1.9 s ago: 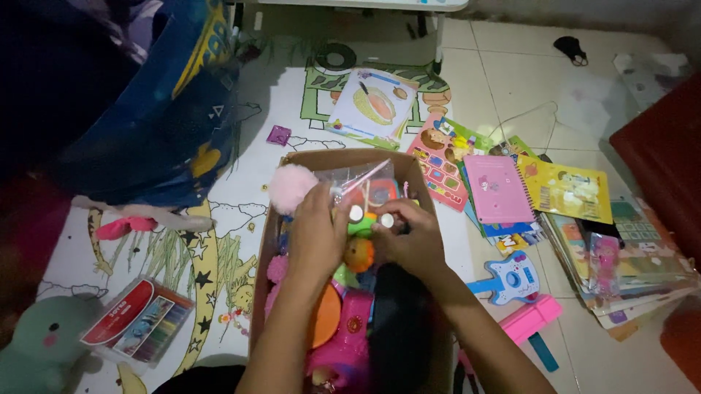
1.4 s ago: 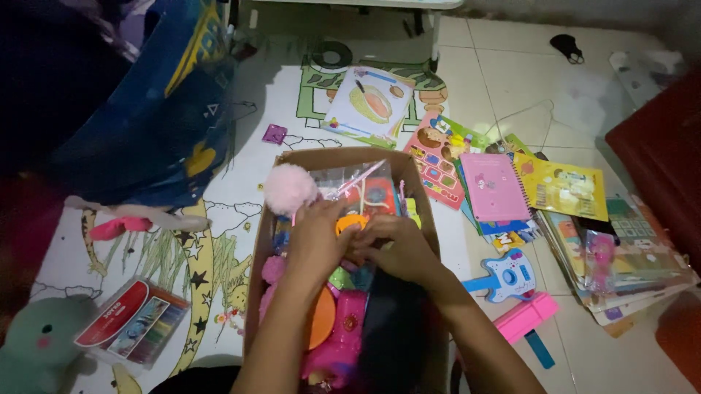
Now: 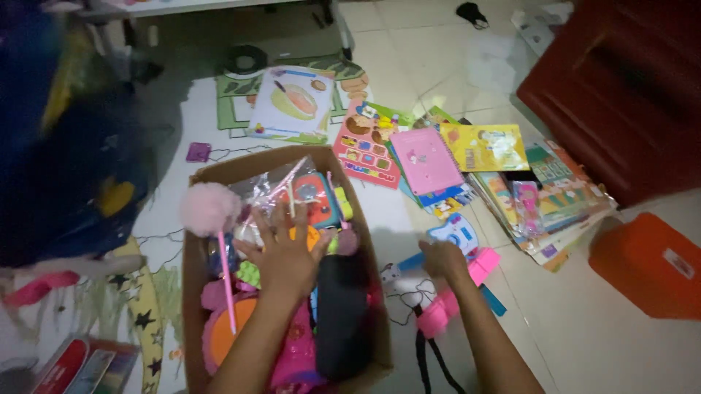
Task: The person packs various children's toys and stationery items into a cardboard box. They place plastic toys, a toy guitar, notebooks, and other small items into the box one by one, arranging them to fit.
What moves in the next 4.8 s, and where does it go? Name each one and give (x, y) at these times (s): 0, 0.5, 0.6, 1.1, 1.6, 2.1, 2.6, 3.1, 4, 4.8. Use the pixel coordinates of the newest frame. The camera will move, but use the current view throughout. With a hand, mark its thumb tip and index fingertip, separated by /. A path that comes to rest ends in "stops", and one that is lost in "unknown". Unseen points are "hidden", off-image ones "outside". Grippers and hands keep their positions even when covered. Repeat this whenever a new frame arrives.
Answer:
cardboard box: (285, 276) (285, 276) (285, 276) (285, 276) (285, 276) (291, 275) (262, 265) (267, 251) stops
blue and white toy guitar: (444, 242) (459, 241) (462, 227) (337, 232) (315, 219) stops
long pink plastic toy piece: (458, 292) (458, 292) (458, 292) (458, 292) (458, 292) (458, 292) (458, 292) (484, 284) (349, 201) (193, 246)
small teal stick: (493, 300) (493, 300) (493, 300) (493, 300) (493, 300) (493, 300) (493, 300) (492, 284) (424, 237) (286, 258)
left hand: (327, 236)/(301, 208) (317, 250)/(292, 210) (330, 260)/(306, 219) (327, 252)/(301, 224) (349, 274)/(337, 239) (338, 272)/(326, 235) (316, 250)/(297, 217) (475, 326)/(484, 302) (349, 254)/(327, 241) (239, 276)/(187, 275)
right hand: (418, 261)/(425, 253) (436, 254)/(437, 252) (448, 242)/(449, 238) (343, 259)/(351, 234) (368, 255)/(374, 242) (371, 268)/(373, 273) (365, 250)/(355, 239) (484, 293)/(502, 263) (420, 228)/(420, 223) (289, 249)/(290, 239)

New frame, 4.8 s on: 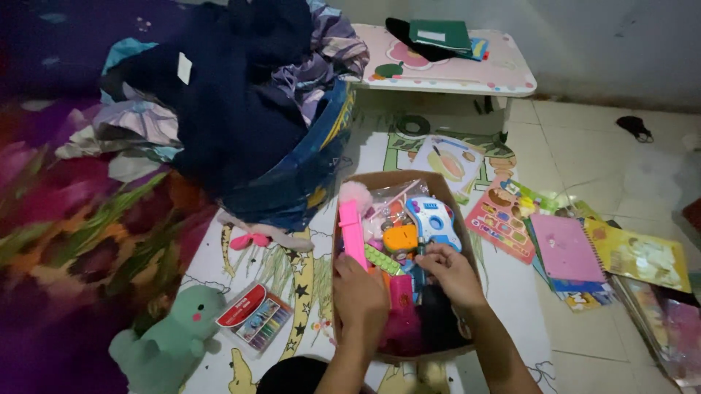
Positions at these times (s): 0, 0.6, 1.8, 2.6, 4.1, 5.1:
long pink plastic toy piece: (353, 235) (390, 224) (393, 170) (367, 222) (369, 219) (344, 228)
small teal stick: (419, 266) (411, 223) (391, 169) (377, 209) hidden hidden
left hand: (377, 269)/(342, 256) (386, 228)/(371, 206) (356, 232)/(355, 235) (350, 222)/(348, 229) (349, 218)/(349, 220) (335, 212)/(328, 205)
right hand: (421, 260)/(421, 253) (387, 228)/(397, 230) (396, 179)/(389, 162) (360, 216)/(374, 211) (361, 260)/(368, 249) (348, 270)/(358, 251)

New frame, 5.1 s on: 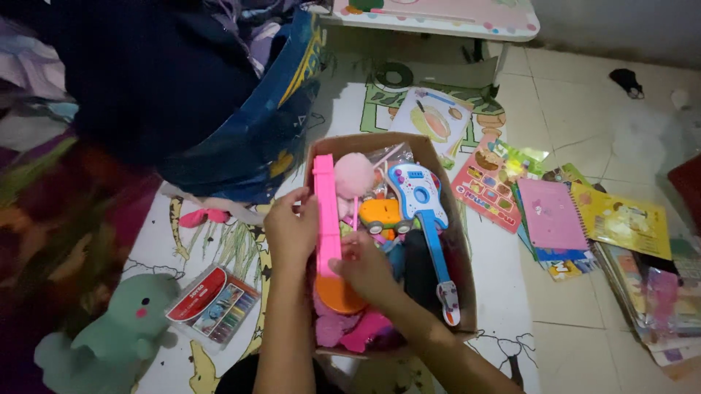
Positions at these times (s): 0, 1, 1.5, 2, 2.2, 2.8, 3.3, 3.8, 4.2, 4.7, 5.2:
cardboard box: (390, 245) (390, 245) (390, 245) (390, 245) (390, 245) (390, 245) (390, 245) (384, 254) (425, 251) (462, 224) (462, 224)
pink toy in clear packet: (662, 298) (662, 298) (662, 298) (613, 253) (538, 187) (404, 250) (393, 323) (483, 288) stops
left hand: (315, 200)/(307, 190) (433, 208)/(425, 188) (426, 206)/(417, 185) (385, 186)/(386, 173) (366, 185)/(366, 171) (349, 179)/(349, 167) (355, 184)/(348, 176) (335, 231)/(311, 221) (379, 224)/(345, 223) (457, 196)/(426, 173) (432, 183)/(423, 164)
right hand: (331, 266)/(342, 243) (510, 253)/(521, 245) (642, 299)/(695, 310) (599, 261)/(606, 266) (534, 231)/(540, 215) (425, 271)/(420, 237) (417, 319)/(401, 303) (474, 271)/(484, 247) (507, 258)/(500, 239) (575, 244)/(592, 249) (572, 237)/(576, 245)

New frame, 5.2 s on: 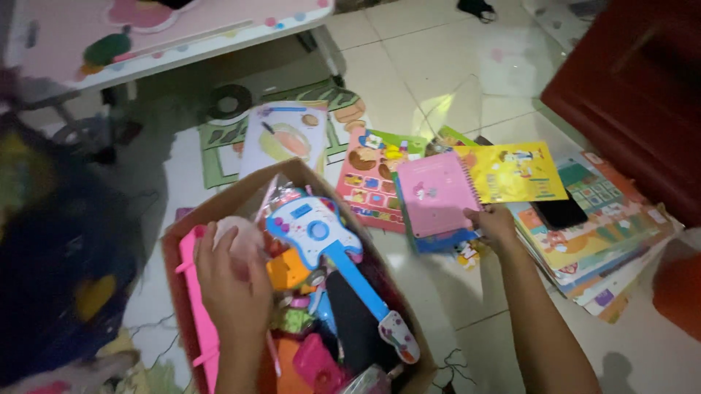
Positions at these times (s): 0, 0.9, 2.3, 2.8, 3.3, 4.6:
pink spiral notebook with blue book: (437, 195) (317, 259) (298, 367) stops
yellow spiral notebook: (512, 172) (512, 172) (543, 168) (347, 207) (272, 270) (269, 280)
left hand: (252, 253)/(233, 232) (305, 289)/(287, 259) (334, 273)/(304, 241) (252, 283)/(264, 260) (250, 300)/(193, 274) (295, 280)/(263, 247)
right hand: (468, 212)/(475, 219) (369, 270)/(375, 244) (546, 190)/(563, 185) (412, 222)/(411, 197) (338, 248)/(339, 232) (447, 235)/(452, 241)

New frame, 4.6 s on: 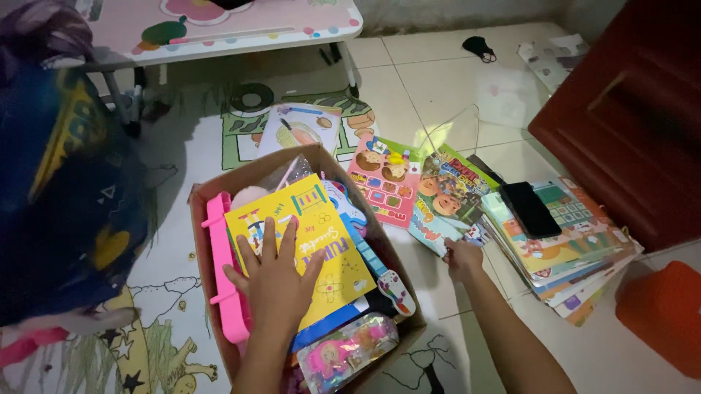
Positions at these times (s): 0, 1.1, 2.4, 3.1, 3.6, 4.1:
black smartphone: (530, 210) (475, 215) (410, 256) stops
thin yellow coloring book: hidden hidden hidden hidden (457, 228) (469, 195)
left hand: (321, 253)/(292, 223) (318, 256)/(291, 225) (317, 255)/(289, 225) (316, 252)/(288, 222) (319, 249)/(291, 219) (283, 237)/(270, 219)
right hand: (449, 237)/(454, 243) (473, 235)/(483, 234) (462, 237)/(455, 233) (434, 266)/(440, 257) (473, 230)/(474, 240) (544, 189)/(529, 182)

